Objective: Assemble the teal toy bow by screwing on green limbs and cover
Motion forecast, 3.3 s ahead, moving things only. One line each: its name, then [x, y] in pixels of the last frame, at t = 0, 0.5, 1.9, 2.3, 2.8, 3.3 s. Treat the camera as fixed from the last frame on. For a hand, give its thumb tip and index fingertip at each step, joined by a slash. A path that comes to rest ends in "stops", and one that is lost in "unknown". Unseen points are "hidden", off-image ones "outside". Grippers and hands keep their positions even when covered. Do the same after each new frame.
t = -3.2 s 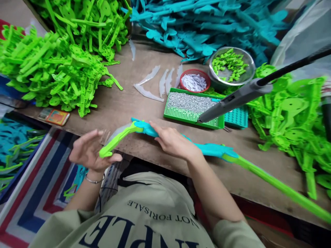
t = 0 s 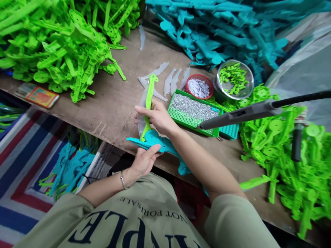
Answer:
teal toy bow with green limbs: [180, 154] [175, 149] [186, 146] [178, 144] [185, 142] [178, 142]
left hand: [161, 143]/[157, 137] [149, 147]/[148, 141] [165, 143]/[160, 139] [173, 146]/[174, 147] [187, 144]/[190, 145] [163, 132]/[165, 132]
right hand: [130, 103]/[140, 107] [148, 129]/[147, 117] [150, 114]/[155, 94] [144, 82]/[150, 83] [174, 82]/[174, 87] [151, 89]/[162, 91]

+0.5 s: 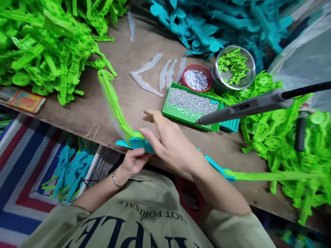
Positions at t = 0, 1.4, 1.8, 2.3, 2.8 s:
teal toy bow with green limbs: [173, 148] [185, 145] [175, 146] [182, 142] [176, 142]
left hand: [145, 148]/[144, 141] [162, 143]/[157, 139] [171, 146]/[171, 147] [184, 145]/[188, 145] [159, 132]/[162, 131]
right hand: [141, 130]/[140, 117] [140, 115]/[146, 91] [132, 78]/[140, 78] [167, 76]/[168, 81] [142, 86]/[155, 86]

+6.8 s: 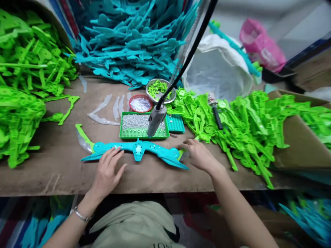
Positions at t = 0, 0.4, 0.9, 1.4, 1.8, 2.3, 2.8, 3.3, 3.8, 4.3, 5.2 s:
teal toy bow with green limbs: [138, 149] [137, 150] [136, 153] [137, 154] [137, 155] [137, 154] [138, 154] [137, 154] [136, 154] [133, 155] [125, 171]
small white plastic tab: hidden hidden hidden [151, 106] [164, 145] [156, 150] [154, 149] [154, 149] [156, 149] [154, 158] [149, 179]
left hand: [125, 163]/[125, 151] [121, 158]/[119, 146] [121, 172]/[124, 164] [127, 181]/[133, 178] [125, 181]/[131, 175] [126, 180]/[131, 174] [125, 179]/[130, 173] [126, 177]/[130, 173] [123, 164]/[126, 152] [111, 153]/[119, 150] [100, 170]/[108, 166]
right hand: [189, 153]/[178, 147] [160, 110]/[155, 111] [144, 103]/[144, 105] [152, 105]/[150, 102] [164, 141]/[164, 141] [158, 149]/[157, 150] [156, 148]/[155, 149] [156, 149]/[154, 150] [155, 158]/[155, 145] [164, 162]/[160, 151] [156, 176]/[156, 166]

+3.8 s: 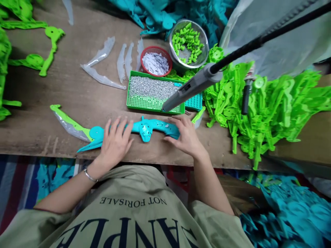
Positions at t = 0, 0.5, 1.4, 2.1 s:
teal toy bow with green limbs: [145, 128] [144, 130] [135, 146] [82, 173]
small white plastic tab: [167, 125] [165, 134] [159, 155] hidden
left hand: [130, 137]/[134, 125] [118, 126]/[127, 122] [106, 143]/[114, 139] [70, 168]/[72, 161]
right hand: [165, 135]/[167, 120] [178, 142]/[175, 129] [167, 154]/[167, 144] [138, 171]/[125, 181]

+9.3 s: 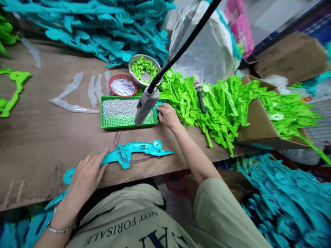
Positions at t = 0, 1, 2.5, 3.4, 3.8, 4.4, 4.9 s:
left hand: [106, 164]/[108, 151] [108, 170]/[111, 158] [107, 170]/[108, 161] [106, 169]/[109, 160] [105, 167]/[106, 157] [107, 167]/[106, 158] [141, 172]/[141, 177]
right hand: [159, 112]/[153, 111] [144, 146]/[139, 146] [157, 105]/[153, 106] [143, 145]/[139, 146] [140, 153]/[136, 146] [154, 162]/[152, 162] [142, 176]/[139, 178]

